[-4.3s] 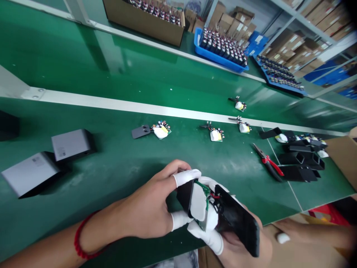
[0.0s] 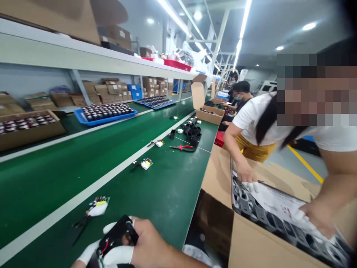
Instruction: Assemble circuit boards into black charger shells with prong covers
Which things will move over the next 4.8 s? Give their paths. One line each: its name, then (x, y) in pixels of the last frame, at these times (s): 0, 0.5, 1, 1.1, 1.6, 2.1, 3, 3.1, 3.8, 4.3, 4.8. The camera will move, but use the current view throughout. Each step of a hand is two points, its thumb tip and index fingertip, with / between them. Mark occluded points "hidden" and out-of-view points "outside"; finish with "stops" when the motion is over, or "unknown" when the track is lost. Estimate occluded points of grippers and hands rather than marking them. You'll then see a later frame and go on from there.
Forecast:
black charger shell: hidden hidden outside outside (115, 257) (130, 232) (129, 238) (130, 238) (129, 239) (135, 240) (137, 241)
circuit board with white pad and prong cover: (107, 247) (119, 245) (129, 244) (128, 241) (125, 231) (139, 219) (137, 224) (137, 225) (136, 226) (143, 229) (144, 230)
slim black hand tool: hidden hidden (160, 210) (158, 205) (146, 209) (163, 204) (160, 219) (160, 219) (158, 227) (157, 214) hidden

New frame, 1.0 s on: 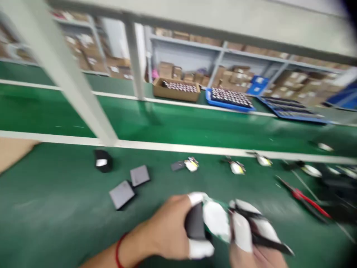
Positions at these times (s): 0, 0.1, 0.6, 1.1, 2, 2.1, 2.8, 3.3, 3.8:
black charger shell: (195, 222) (195, 214) (207, 215) (224, 214) (220, 216) (220, 216) (219, 216) (214, 218) (211, 218)
circuit board with white pad and prong cover: (216, 219) (214, 214) (231, 215) (247, 223) (238, 221) (239, 222) (236, 220) (224, 220) (220, 219)
slim black hand tool: (271, 244) (264, 231) (265, 228) (299, 258) (279, 262) (282, 264) (268, 262) (247, 231) hidden
left hand: (209, 254)/(209, 209) (209, 240)/(213, 204) (227, 248)/(222, 204) (239, 241)/(237, 201) (240, 240)/(238, 204) (236, 238)/(236, 205) (237, 236)/(238, 205) (230, 235)/(227, 208) (218, 226)/(221, 200)
right hand: (213, 214)/(216, 202) (233, 216)/(232, 206) (236, 239)/(259, 204) (249, 251)/(267, 208) (245, 253)/(255, 210) (245, 251)/(259, 209) (245, 243)/(244, 205) (226, 222)/(224, 203) (219, 211)/(216, 205)

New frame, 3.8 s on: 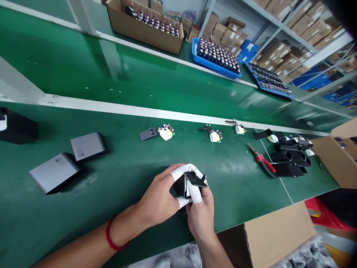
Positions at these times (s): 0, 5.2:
black charger shell: (181, 186) (258, 159)
circuit board with white pad and prong cover: (190, 186) (270, 158)
right hand: (190, 179)/(187, 172) (270, 164)/(265, 160)

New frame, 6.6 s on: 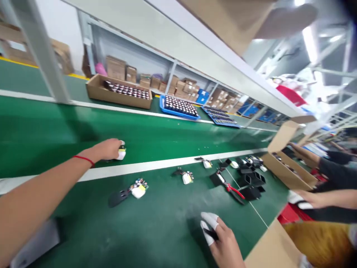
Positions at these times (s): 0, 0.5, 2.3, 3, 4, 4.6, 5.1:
black charger shell: (225, 164) (225, 164) (225, 164) hidden (187, 239) (188, 241) (188, 243)
circuit board with white pad and prong cover: (120, 153) (198, 244) (245, 262) hidden (206, 241) (203, 241) (203, 243)
slim black hand tool: hidden hidden hidden hidden (227, 241) (217, 236) (214, 243)
right hand: (208, 230)/(201, 218) (210, 235)/(200, 241) outside/(240, 251) (296, 192)/(294, 189) outside/(212, 241) (208, 267)/(210, 226) outside/(212, 229)

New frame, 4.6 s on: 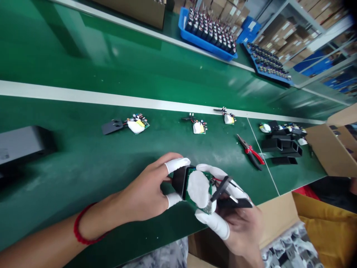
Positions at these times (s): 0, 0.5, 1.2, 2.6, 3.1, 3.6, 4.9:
black charger shell: (180, 182) (180, 185) (183, 193) (188, 197) (186, 194) (185, 194) (172, 197)
circuit board with white pad and prong cover: (199, 189) (198, 191) (200, 196) (202, 200) (200, 196) (201, 196) (182, 189)
slim black hand tool: (221, 189) (214, 194) (222, 198) (240, 239) (239, 238) (232, 218) (196, 186)
left hand: (183, 192)/(194, 171) (183, 195)/(194, 173) (188, 205)/(199, 179) (181, 203)/(205, 183) (187, 205)/(204, 185) (186, 204)/(201, 183) (183, 197)/(190, 170)
right hand: (198, 213)/(214, 176) (199, 212)/(216, 180) (199, 220)/(221, 184) (192, 232)/(212, 193) (201, 222)/(219, 192) (199, 216)/(216, 183) (178, 191)/(182, 170)

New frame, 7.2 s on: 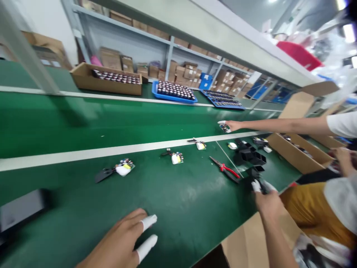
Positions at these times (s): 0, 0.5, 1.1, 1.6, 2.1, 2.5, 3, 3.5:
gray-black charger shell: (23, 210) (34, 214) (126, 198) (145, 209) (146, 211) (142, 215) (144, 216) (144, 218)
circuit board with white pad and prong cover: (177, 158) (177, 158) (186, 167) (174, 206) (158, 217) (153, 218) (153, 220) (156, 221)
slim black hand tool: hidden hidden hidden (185, 195) (180, 211) (173, 218) (173, 223) (175, 224)
left hand: (145, 234)/(154, 221) (17, 230)/(31, 206) (126, 217)/(134, 201) (147, 221)/(146, 190) (152, 227)/(156, 193) (150, 229)/(156, 195) (149, 228)/(156, 195) (150, 230)/(159, 199)
right hand: (254, 181)/(261, 183) (187, 172)/(184, 166) (179, 166)/(180, 168) (179, 216)/(178, 193) (153, 242)/(184, 181) (150, 242)/(165, 195) (152, 247)/(169, 193) (159, 242)/(170, 194)

